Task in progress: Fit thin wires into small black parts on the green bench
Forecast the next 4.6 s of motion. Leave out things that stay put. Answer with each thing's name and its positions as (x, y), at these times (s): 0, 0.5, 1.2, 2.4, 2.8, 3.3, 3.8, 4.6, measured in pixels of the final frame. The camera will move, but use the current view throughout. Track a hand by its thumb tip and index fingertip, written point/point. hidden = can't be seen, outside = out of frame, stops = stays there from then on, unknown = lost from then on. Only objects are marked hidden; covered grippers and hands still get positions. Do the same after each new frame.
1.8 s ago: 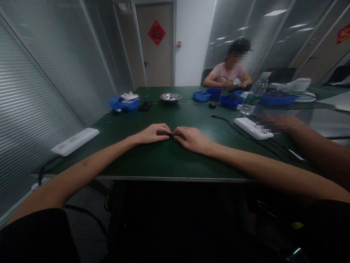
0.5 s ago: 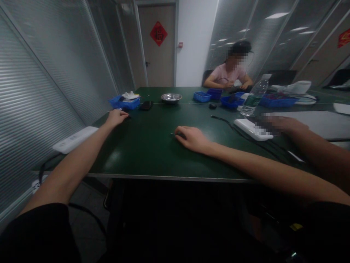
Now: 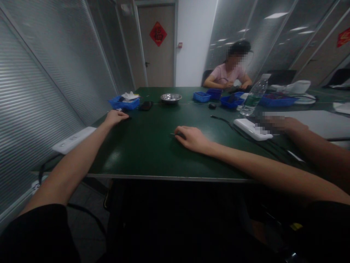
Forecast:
small black plastic part: (128, 118) (128, 119) (167, 134) (170, 137) (170, 135) (132, 117) (128, 118) (169, 136)
left hand: (129, 118)/(128, 117) (131, 117)/(130, 117) (166, 136)/(170, 133) (167, 139)/(173, 135) (168, 138)/(172, 136) (133, 118)/(135, 116) (132, 117)/(130, 116) (167, 136)/(170, 134)

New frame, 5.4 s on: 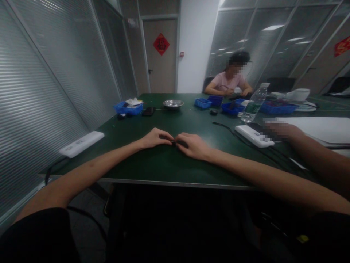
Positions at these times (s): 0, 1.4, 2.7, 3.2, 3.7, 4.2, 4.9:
small black plastic part: (173, 142) (173, 143) (173, 142) (171, 139) (173, 142) (166, 135) (128, 121)
left hand: (171, 145)/(174, 141) (169, 145)/(174, 142) (170, 144)/(174, 142) (169, 140)/(171, 138) (171, 143)/(175, 139) (165, 136)/(166, 134) (129, 123)/(129, 123)

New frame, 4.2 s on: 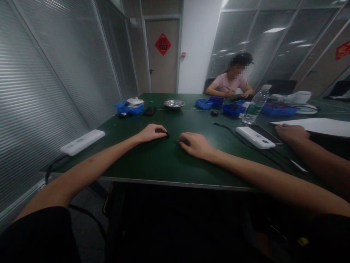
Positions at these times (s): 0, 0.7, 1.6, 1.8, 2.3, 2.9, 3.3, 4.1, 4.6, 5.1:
small black plastic part: (167, 135) (129, 120) (131, 120) (132, 121) (131, 120) (134, 123) (135, 122) (134, 123) (169, 138) (171, 139)
left hand: (166, 136)/(167, 133) (130, 122)/(130, 122) (133, 122)/(132, 121) (133, 121)/(132, 121) (132, 120)/(132, 117) (132, 116)/(132, 115) (135, 120)/(135, 118) (135, 124)/(135, 121) (168, 138)/(170, 135) (169, 140)/(172, 139)

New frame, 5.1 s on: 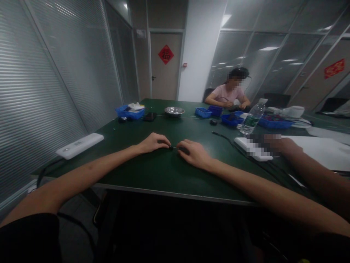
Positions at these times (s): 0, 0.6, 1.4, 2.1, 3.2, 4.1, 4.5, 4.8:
small black plastic part: (171, 147) (172, 148) (172, 148) (172, 148) (136, 127) (171, 147) stops
left hand: (168, 148)/(171, 146) (169, 149)/(173, 147) (170, 150)/(174, 147) (169, 151)/(173, 147) (137, 127)/(137, 126) (168, 149)/(173, 146) stops

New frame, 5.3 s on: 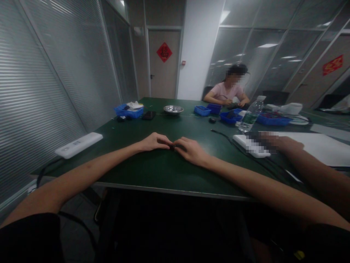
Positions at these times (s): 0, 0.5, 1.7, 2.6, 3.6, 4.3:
small black plastic part: (172, 147) (164, 141) (130, 124) (131, 125) (150, 132) (170, 148)
left hand: (169, 149)/(173, 145) (162, 142)/(166, 140) (132, 126)/(132, 124) (131, 126)/(132, 124) (149, 134)/(151, 130) (167, 151)/(171, 146)

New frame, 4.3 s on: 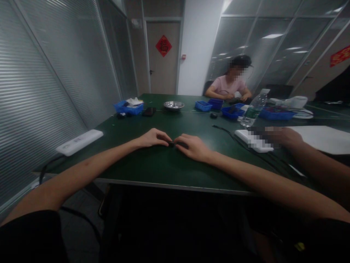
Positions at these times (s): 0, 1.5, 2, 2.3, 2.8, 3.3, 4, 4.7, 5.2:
small black plastic part: (171, 144) (130, 122) (145, 126) (168, 140) (171, 145) (171, 143) (167, 136) (131, 123) (130, 126)
left hand: (168, 146)/(173, 142) (130, 124)/(131, 121) (145, 128)/(146, 125) (165, 143)/(169, 138) (169, 148)/(172, 144) (168, 148)/(174, 139) (166, 138)/(169, 136) (132, 125)/(132, 124) (130, 127)/(131, 125)

